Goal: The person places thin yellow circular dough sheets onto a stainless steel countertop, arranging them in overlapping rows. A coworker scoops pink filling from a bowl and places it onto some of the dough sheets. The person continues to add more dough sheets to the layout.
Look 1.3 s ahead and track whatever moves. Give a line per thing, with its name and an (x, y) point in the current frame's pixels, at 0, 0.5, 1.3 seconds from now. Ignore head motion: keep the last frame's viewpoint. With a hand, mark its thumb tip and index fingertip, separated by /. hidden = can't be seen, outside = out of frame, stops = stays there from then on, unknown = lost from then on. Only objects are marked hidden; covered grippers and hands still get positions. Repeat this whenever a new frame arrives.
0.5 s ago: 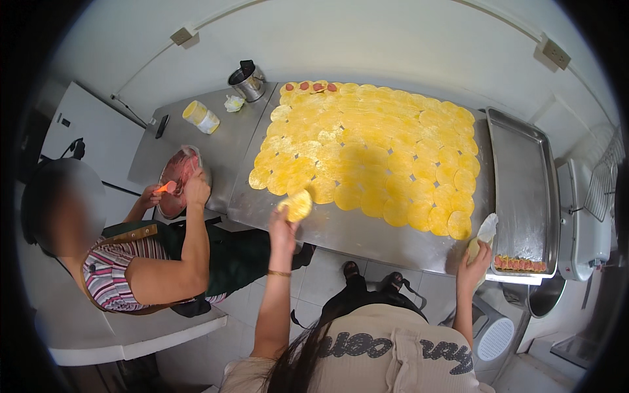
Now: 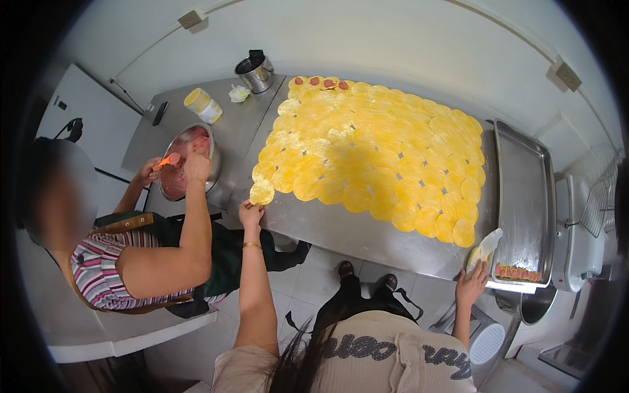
clear plastic bag of dough sheets: (482, 253) (481, 249) (293, 326)
left hand: (257, 203)/(252, 200) (321, 250)/(320, 244) (291, 336)/(297, 325)
right hand: (466, 275)/(482, 260) (477, 277)/(479, 260) (312, 332)/(313, 332)

